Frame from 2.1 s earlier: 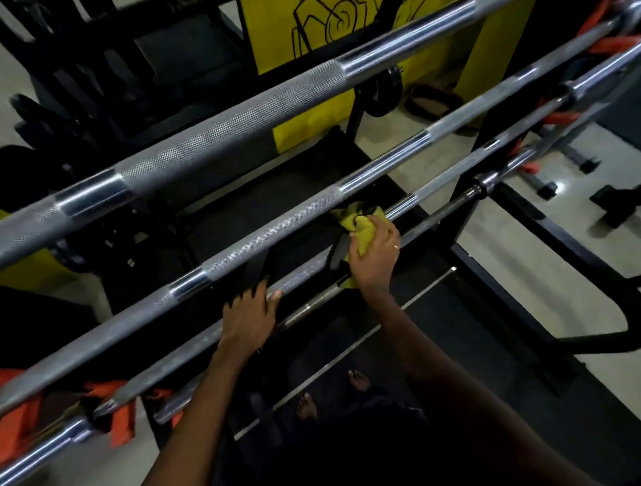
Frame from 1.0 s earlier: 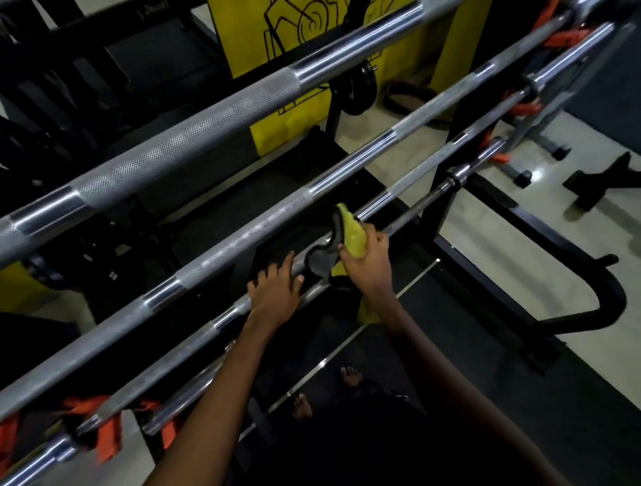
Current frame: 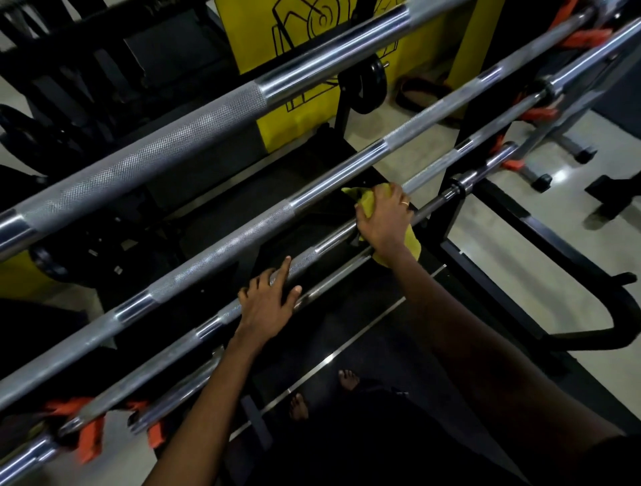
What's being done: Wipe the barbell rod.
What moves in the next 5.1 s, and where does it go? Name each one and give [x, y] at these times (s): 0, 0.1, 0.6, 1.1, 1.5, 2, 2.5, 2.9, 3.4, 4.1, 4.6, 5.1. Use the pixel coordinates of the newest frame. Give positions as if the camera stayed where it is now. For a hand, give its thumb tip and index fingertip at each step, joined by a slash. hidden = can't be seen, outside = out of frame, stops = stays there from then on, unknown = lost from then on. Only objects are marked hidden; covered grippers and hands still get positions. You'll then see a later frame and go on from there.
yellow cleaning cloth: [385, 220] [375, 224] [358, 241] [342, 258] [370, 223] [382, 213] [412, 209] [423, 185] [411, 206] [452, 173] [444, 178] [443, 177]
left hand: [300, 283]/[288, 254] [312, 275]/[298, 246] [311, 264]/[301, 244] [306, 260]/[301, 241] [326, 258]/[316, 236] [329, 259]/[331, 228] [341, 250]/[344, 221] [355, 229]/[353, 204] [354, 228]/[352, 204] [365, 220]/[359, 205] [377, 216]/[380, 190] [391, 209]/[384, 188]
right hand: [356, 210]/[374, 193] [347, 219]/[364, 201] [374, 211]/[384, 217] [344, 254]/[346, 239] [349, 224]/[372, 208] [360, 214]/[375, 196] [378, 191]/[395, 174] [402, 174]/[415, 160] [425, 176]/[419, 181] [425, 159]/[449, 147] [418, 157]/[438, 142] [430, 167]/[452, 140]

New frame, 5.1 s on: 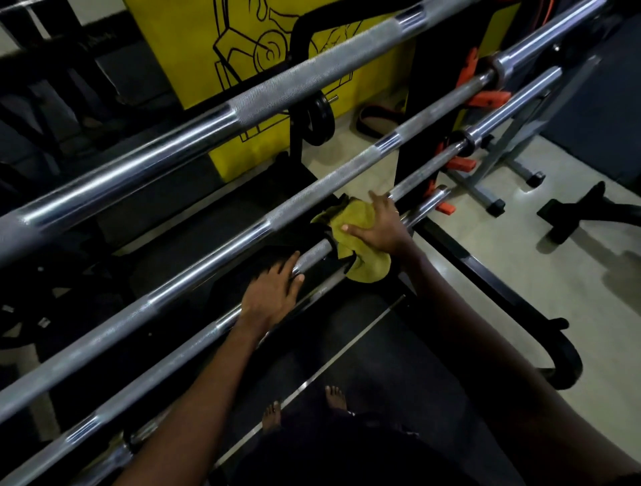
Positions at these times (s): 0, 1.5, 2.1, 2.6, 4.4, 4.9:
yellow cleaning cloth: [361, 236] [384, 212] [369, 213] [380, 222] [427, 173] [448, 171]
left hand: [302, 276]/[297, 250] [314, 260]/[316, 238] [312, 253]/[313, 238] [329, 236]/[323, 230] [389, 229]/[370, 194] [389, 230]/[366, 198]
right hand: [344, 228]/[370, 196] [360, 193]/[379, 181] [387, 183]/[382, 191] [392, 193]/[385, 193] [431, 151]/[460, 150] unknown

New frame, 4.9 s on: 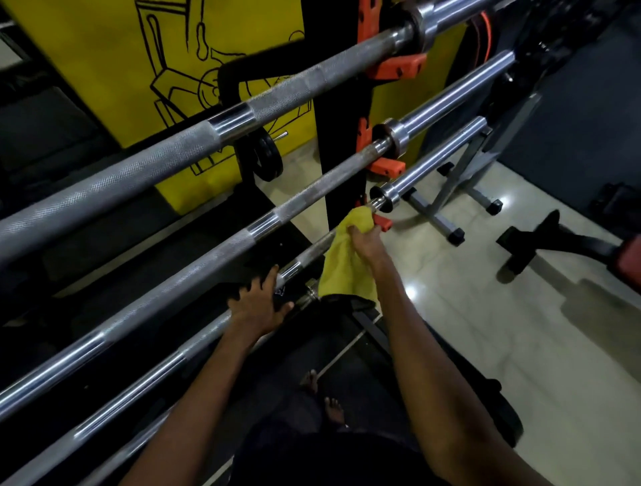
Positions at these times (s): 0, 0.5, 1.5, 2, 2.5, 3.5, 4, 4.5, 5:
yellow cleaning cloth: [360, 233] [383, 230] [408, 214] [422, 197] [414, 194] [435, 182] [443, 168] [443, 164] [432, 176]
left hand: [294, 302]/[273, 265] [313, 265]/[310, 237] [330, 246]/[324, 228] [366, 228]/[360, 210] [374, 221]/[373, 198] [396, 201]/[394, 183] [404, 195]/[390, 179] [407, 193]/[389, 181] [412, 176]/[395, 166]

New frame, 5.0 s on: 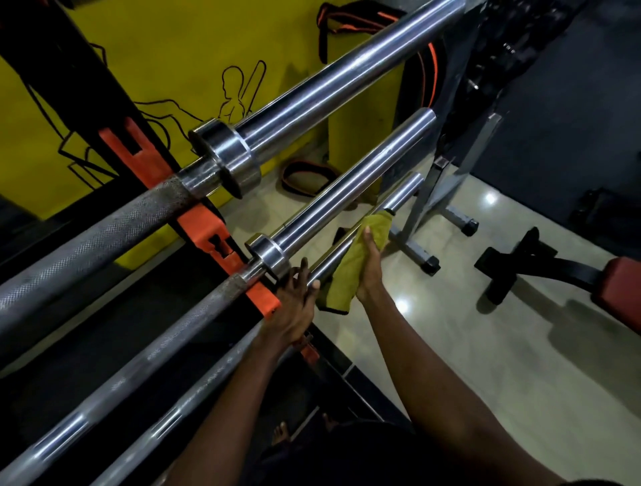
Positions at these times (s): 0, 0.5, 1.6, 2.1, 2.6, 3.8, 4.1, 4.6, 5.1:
yellow cleaning cloth: [357, 261] [357, 259] [387, 215] [403, 200] [408, 196] [364, 268] [337, 359] [304, 390] [279, 385]
left hand: [318, 281]/[305, 258] [316, 287]/[306, 260] [354, 261]/[344, 228] [354, 256]/[344, 226] [356, 254]/[344, 224] [300, 360]/[305, 328] [249, 436]/[258, 404] [217, 485]/[194, 440] [221, 481]/[192, 440]
right hand: [363, 233]/[354, 237] [355, 237]/[368, 240] [362, 198]/[405, 174] [404, 175]/[417, 184] [397, 179]/[420, 170] [346, 272]/[363, 232] [317, 362]/[331, 318] [284, 411]/[286, 364] [274, 401]/[259, 361]

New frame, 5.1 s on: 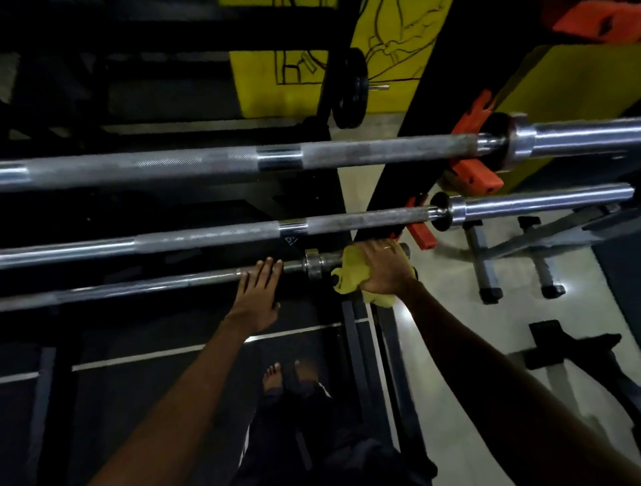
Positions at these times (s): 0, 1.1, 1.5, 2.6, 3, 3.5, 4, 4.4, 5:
yellow cleaning cloth: [365, 274] [357, 275] [369, 270] [333, 294] [376, 271] [347, 272] [308, 278] [291, 278] [258, 283]
left hand: [277, 306]/[275, 261] [278, 273]/[267, 263] [274, 300]/[266, 262] [270, 284]/[262, 263] [272, 276]/[265, 260] [262, 289]/[247, 262] [209, 312]/[194, 269] [207, 313]/[189, 268] [170, 316]/[169, 271]
right hand: [354, 282]/[357, 244] [334, 274]/[346, 250] [360, 261]/[373, 243] [342, 277]/[354, 266] [353, 254]/[377, 237] [332, 264]/[344, 250] [267, 259]/[283, 246] [261, 275]/[275, 256] [235, 282]/[258, 262]

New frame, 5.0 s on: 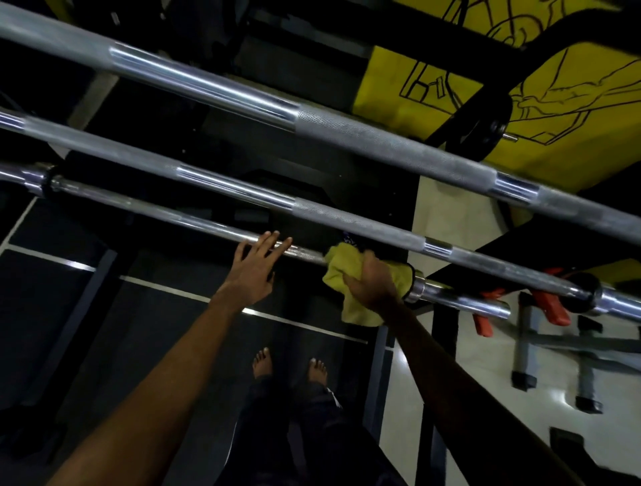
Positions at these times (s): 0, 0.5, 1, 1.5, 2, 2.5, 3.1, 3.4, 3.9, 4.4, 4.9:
yellow cleaning cloth: [361, 283] [342, 280] [355, 276] [356, 277] [342, 272] [348, 267] [332, 274] [361, 273] [353, 269] [308, 256] [332, 263]
left hand: [267, 278]/[285, 237] [267, 289]/[281, 240] [276, 273]/[284, 232] [275, 280]/[289, 230] [250, 273]/[282, 230] [244, 284]/[284, 235] [240, 282]/[285, 234] [240, 282]/[284, 234] [233, 259]/[259, 225] [217, 269]/[239, 219] [214, 271]/[238, 218]
right hand: [343, 273]/[363, 262] [324, 246]/[342, 257] [364, 266]/[395, 270] [369, 261]/[399, 282] [346, 262]/[373, 282] [387, 261]/[380, 282] [368, 264]/[367, 269] [369, 251]/[392, 290] [347, 259]/[363, 261] [286, 264]/[309, 245] [326, 253]/[352, 267]

